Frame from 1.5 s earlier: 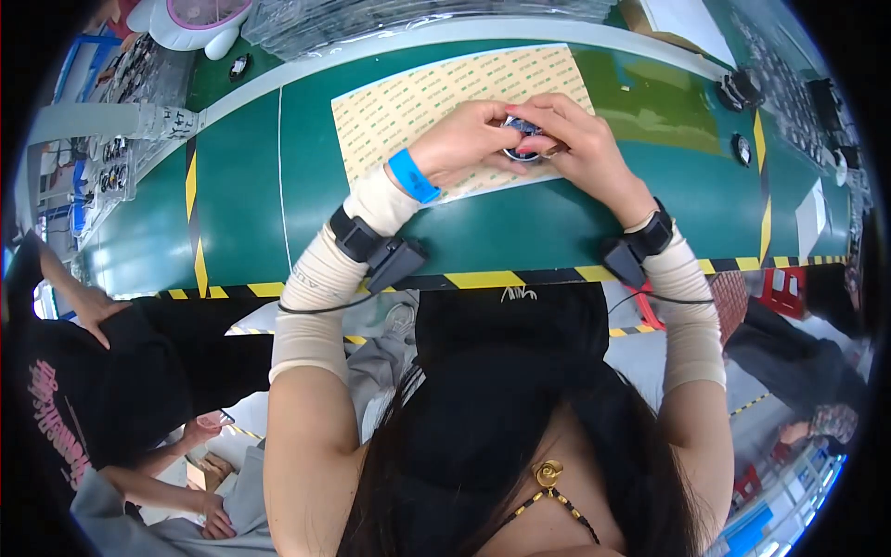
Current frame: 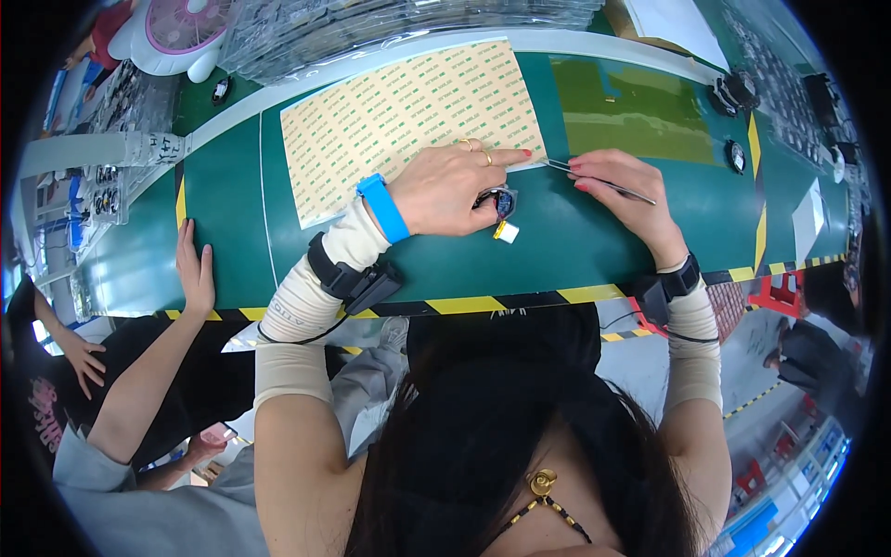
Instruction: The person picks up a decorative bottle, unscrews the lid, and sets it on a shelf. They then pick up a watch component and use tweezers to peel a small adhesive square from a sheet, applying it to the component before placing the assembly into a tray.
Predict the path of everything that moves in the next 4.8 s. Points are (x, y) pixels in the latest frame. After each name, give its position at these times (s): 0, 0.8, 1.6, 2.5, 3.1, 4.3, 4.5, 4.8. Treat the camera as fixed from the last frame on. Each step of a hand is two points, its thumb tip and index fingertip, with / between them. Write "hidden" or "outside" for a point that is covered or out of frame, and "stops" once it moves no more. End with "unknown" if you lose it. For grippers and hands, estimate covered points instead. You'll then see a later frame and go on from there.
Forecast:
round watch component with battery: (500, 206) (477, 172) (455, 115) (423, 93) outside outside outside outside
metal tweezers: (601, 182) (552, 216) hidden (787, 200) hidden (694, 8) (682, 14) outside
tan adhesive sheet with green print: (411, 125) (420, 109) (417, 112) (433, 111) stops
thin tan adhesive strip: hidden (522, 204) (510, 192) (739, 120) outside (650, 5) outside outside
left hand: (487, 200)/(479, 192) (466, 177)/(488, 158) (437, 110)/(459, 97) (422, 96)/(448, 94) outside outside outside outside
right hand: (587, 182)/(578, 171) (577, 228)/(568, 224) (527, 178)/(517, 171) (801, 151)/(796, 116) unknown

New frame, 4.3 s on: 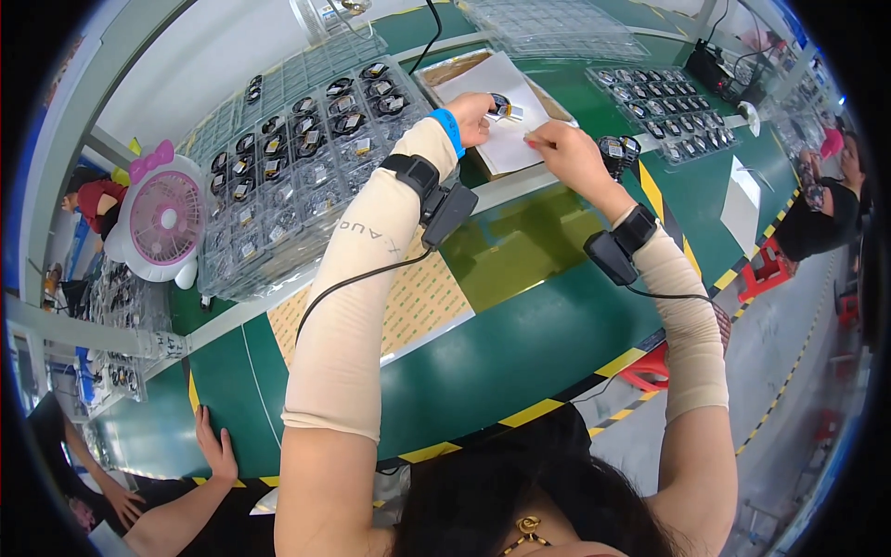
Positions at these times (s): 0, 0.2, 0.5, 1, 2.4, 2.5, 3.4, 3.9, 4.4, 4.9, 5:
round watch component with battery: (500, 107) (488, 84) (401, 105) (379, 304) (375, 302) (374, 303) (376, 297) (299, 323) (456, 355) stops
metal tweezers: (548, 107) (544, 118) (512, 100) hidden (511, 84) (510, 87) (477, 225) (451, 326) (524, 295) stops
thin tan adhesive strip: (515, 128) (519, 112) (483, 97) hidden hidden hidden hidden hidden hidden hidden hidden
left hand: (492, 105)/(493, 111) (482, 84)/(488, 85) (396, 108)/(425, 108) (373, 303)/(392, 303) (370, 300)/(387, 303) (369, 301)/(386, 304) (366, 295)/(388, 292) (290, 324)/(310, 317) (449, 351)/(445, 341) stops
right hand: (535, 144)/(532, 140) (543, 124)/(544, 123) (522, 106)/(521, 104) (513, 111)/(524, 113) (496, 103)/(508, 110) (498, 108)/(510, 113) (528, 78)/(516, 45) (447, 313)/(438, 323) (524, 285)/(516, 284) stops

